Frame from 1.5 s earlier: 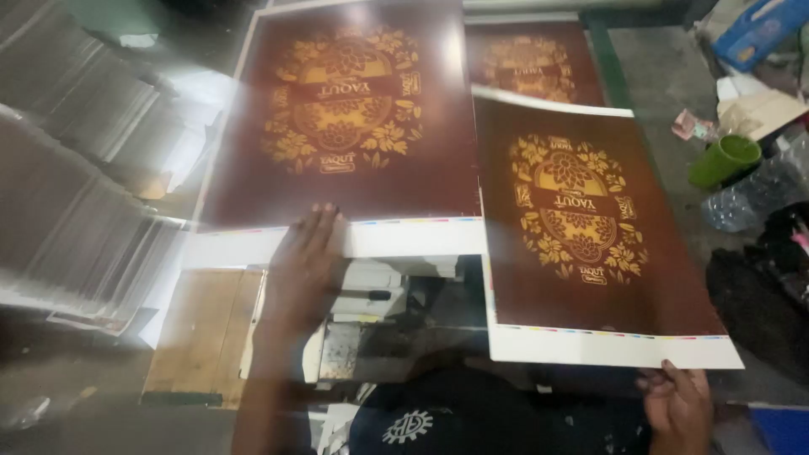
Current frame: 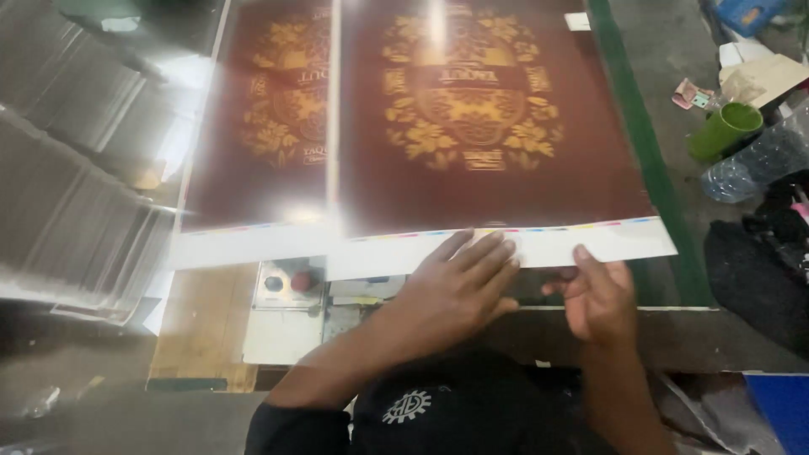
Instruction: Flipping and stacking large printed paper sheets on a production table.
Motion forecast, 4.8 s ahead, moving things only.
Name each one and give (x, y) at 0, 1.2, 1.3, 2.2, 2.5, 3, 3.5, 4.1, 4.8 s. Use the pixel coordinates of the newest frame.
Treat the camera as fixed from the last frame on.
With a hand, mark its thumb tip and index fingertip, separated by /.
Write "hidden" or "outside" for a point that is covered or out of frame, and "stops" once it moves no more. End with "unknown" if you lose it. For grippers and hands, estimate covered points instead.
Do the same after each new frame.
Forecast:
maroon and gold printed sheet: (474, 95) (554, 203) (550, 191) hidden hidden hidden hidden hidden hidden
maroon and gold printed sheet: (284, 101) (329, 111) (321, 107) (505, 108) (547, 159) (569, 213) (562, 197) (561, 146) (561, 146)
maroon and gold printed sheet: hidden hidden hidden (308, 103) (308, 103) (329, 111) (333, 117) (366, 109) (541, 159)
left hand: (511, 306)/(513, 261) (306, 257)/(317, 210) (288, 241)/(304, 201) (497, 339)/(502, 285) (376, 261)/(349, 216) (286, 213)/(301, 193) (317, 252)/(326, 212) (377, 216)/(376, 208) (413, 272)/(398, 231)
right hand: (580, 248)/(564, 241) (628, 304)/(634, 291) (624, 289)/(628, 279) (601, 261)/(588, 252) (640, 311)/(643, 296) (668, 347)/(674, 336) (648, 316)/(656, 302) (602, 289)/(605, 274) (630, 300)/(634, 284)

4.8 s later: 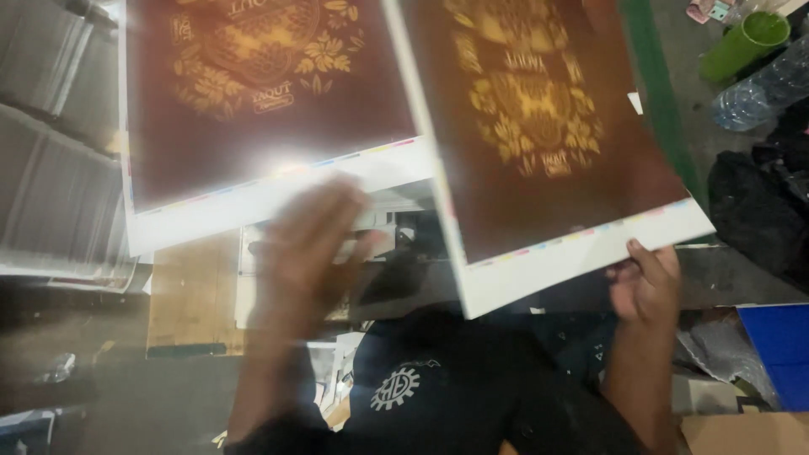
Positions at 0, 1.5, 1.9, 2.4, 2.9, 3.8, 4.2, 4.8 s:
maroon and gold printed sheet: (265, 63) (274, 32) (424, 23) (588, 118) (579, 165) (551, 95) stops
maroon and gold printed sheet: hidden hidden outside outside (292, 40) (287, 19) outside (510, 34)
left hand: (392, 246)/(370, 202) (307, 193)/(308, 175) (511, 254)/(515, 216) (349, 186)/(291, 124) (301, 174)/(280, 161) (303, 159)/(289, 153) (288, 103)/(290, 105) (447, 274)/(434, 249)
right hand: (633, 243)/(637, 225) (609, 224)/(621, 214) (589, 190)/(570, 183) (662, 262)/(672, 253) (664, 287)/(668, 277) (638, 221)/(631, 215) (594, 226)/(589, 211) (614, 208)/(616, 185)

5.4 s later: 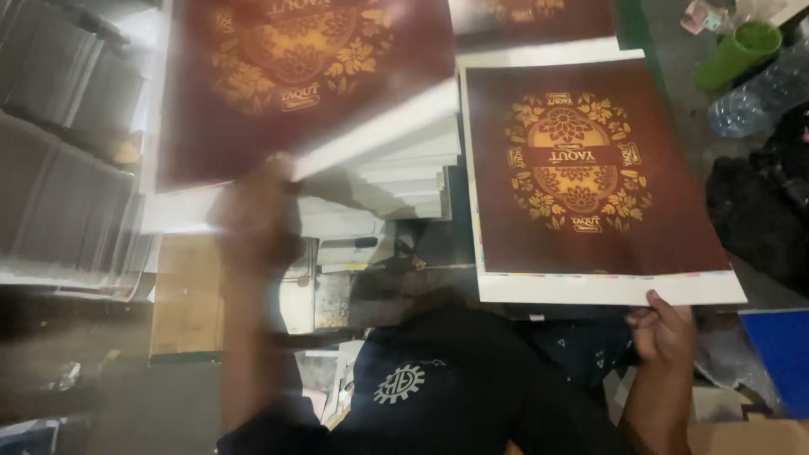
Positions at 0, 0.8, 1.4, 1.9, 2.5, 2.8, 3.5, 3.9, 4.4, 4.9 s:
maroon and gold printed sheet: (582, 167) (548, 91) (548, 91) (548, 91) (548, 91) hidden hidden hidden hidden hidden
maroon and gold printed sheet: (303, 57) (301, 26) (432, 47) (533, 95) (568, 158) (560, 143) outside stops
maroon and gold printed sheet: hidden hidden (217, 37) (217, 37) (290, 36) (289, 32) (338, 25) (449, 38) (582, 106) (573, 169)
maroon and gold printed sheet: hidden hidden hidden hidden hidden hidden hidden outside outside (285, 2)
left hand: (288, 180)/(288, 161) (285, 186)/(288, 160) (465, 230)/(482, 186) (341, 184)/(301, 133) (299, 170)/(257, 157) (281, 142)/(268, 147) (354, 177)/(346, 160) (490, 272)/(488, 233) (326, 178)/(278, 125) (279, 160)/(269, 167)
right hand: (651, 290)/(657, 275) (614, 201)/(613, 196) (565, 198)/(545, 179) (633, 250)/(638, 229) (655, 278)/(664, 261) (634, 254)/(643, 239) (580, 221)/(582, 205) (560, 187)/(549, 165) (662, 249)/(673, 233) (648, 285)/(663, 266)

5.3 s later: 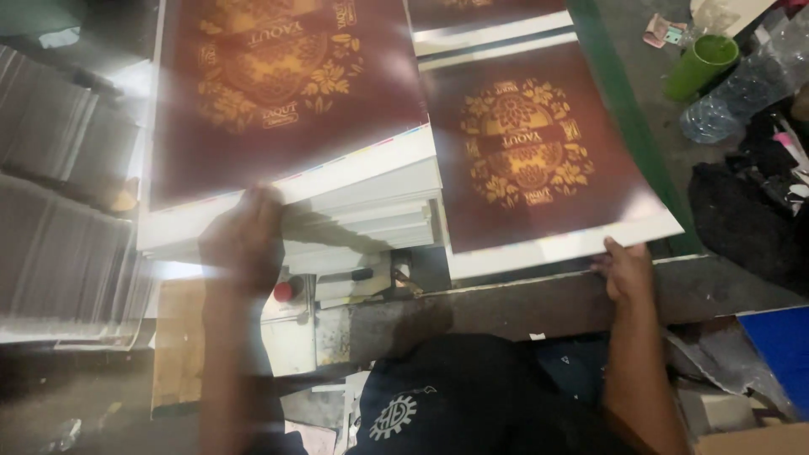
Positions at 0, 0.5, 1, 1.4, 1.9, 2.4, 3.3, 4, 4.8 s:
maroon and gold printed sheet: (531, 149) (445, 7) (445, 7) (445, 7) (445, 7) hidden hidden hidden hidden
maroon and gold printed sheet: (281, 70) (216, 48) (437, 71) (583, 122) (558, 187) (542, 127) hidden (454, 30) hidden
maroon and gold printed sheet: hidden hidden (43, 92) (43, 92) (258, 84) (296, 68) (384, 60) (561, 197) (544, 130)
maroon and gold printed sheet: hidden hidden hidden hidden hidden hidden (138, 47) (238, 85) (282, 91)
left hand: (267, 217)/(272, 195) (311, 212)/(306, 193) (460, 308)/(449, 272) (348, 212)/(285, 167) (282, 204)/(268, 195) (275, 206)/(280, 192) (454, 308)/(445, 268) (292, 227)/(265, 198) (274, 221)/(279, 202)
right hand: (608, 239)/(615, 228) (568, 252)/(577, 238) (591, 199)/(589, 188) (657, 267)/(657, 256) (642, 297)/(650, 274) (604, 226)/(608, 217) (587, 185)/(584, 164) (657, 290)/(667, 279) (617, 224)/(616, 221)

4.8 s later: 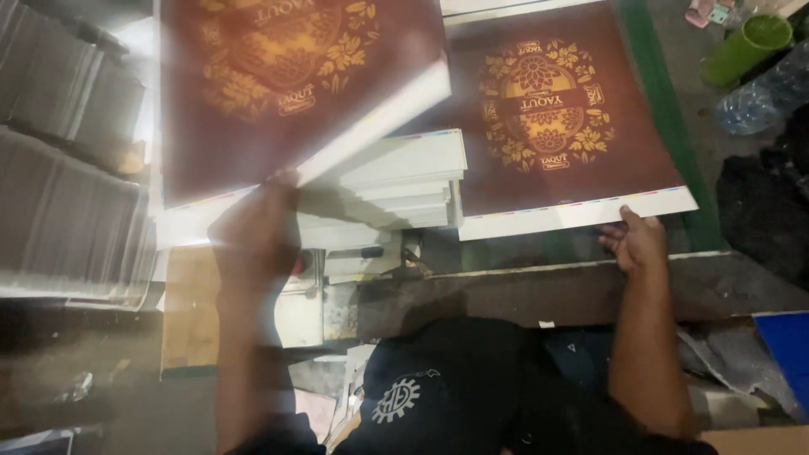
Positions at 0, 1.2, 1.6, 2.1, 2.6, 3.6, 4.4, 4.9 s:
maroon and gold printed sheet: (554, 111) outside hidden hidden hidden hidden hidden hidden
maroon and gold printed sheet: (291, 63) (577, 144) (563, 166) (543, 125) (573, 73) (573, 73) hidden hidden
maroon and gold printed sheet: hidden (254, 28) (256, 55) (290, 69) (336, 47) (573, 146) (535, 135) (522, 88)
maroon and gold printed sheet: hidden hidden (362, 100) (362, 100) (362, 100) (280, 28) (280, 78) (263, 44)
left hand: (281, 201)/(286, 181) (309, 202)/(276, 154) (225, 129)/(233, 129) (292, 211)/(281, 193) (375, 200)/(374, 181) (302, 187)/(270, 140) (270, 225)/(273, 185) (259, 197)/(257, 182)
right hand: (623, 208)/(622, 205) (668, 269)/(670, 267) (649, 285)/(655, 276) (619, 226)/(626, 212) (582, 223)/(582, 208) (658, 274)/(659, 266) (603, 246)/(609, 233) (575, 233)/(574, 221)

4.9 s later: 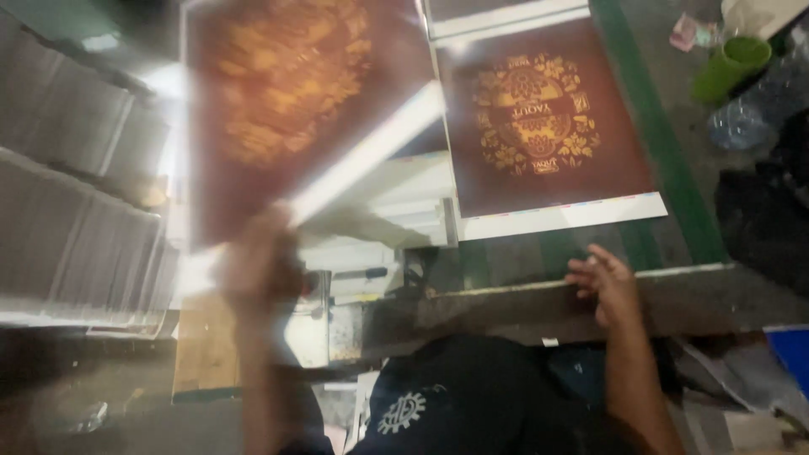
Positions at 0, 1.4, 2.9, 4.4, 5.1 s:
maroon and gold printed sheet: (297, 82) (581, 195) hidden hidden hidden
maroon and gold printed sheet: hidden (293, 72) (455, 102) (548, 152) hidden
maroon and gold printed sheet: hidden (389, 137) (389, 137) (322, 108) (438, 102)
left hand: (287, 220)/(286, 206) (246, 163)/(258, 162) (487, 303)/(481, 254) (301, 250)/(318, 213) (490, 296)/(485, 250)
right hand: (596, 259)/(595, 246) (665, 319)/(673, 308) (567, 216)/(564, 191) (622, 243)/(627, 233) (560, 228)/(553, 215)

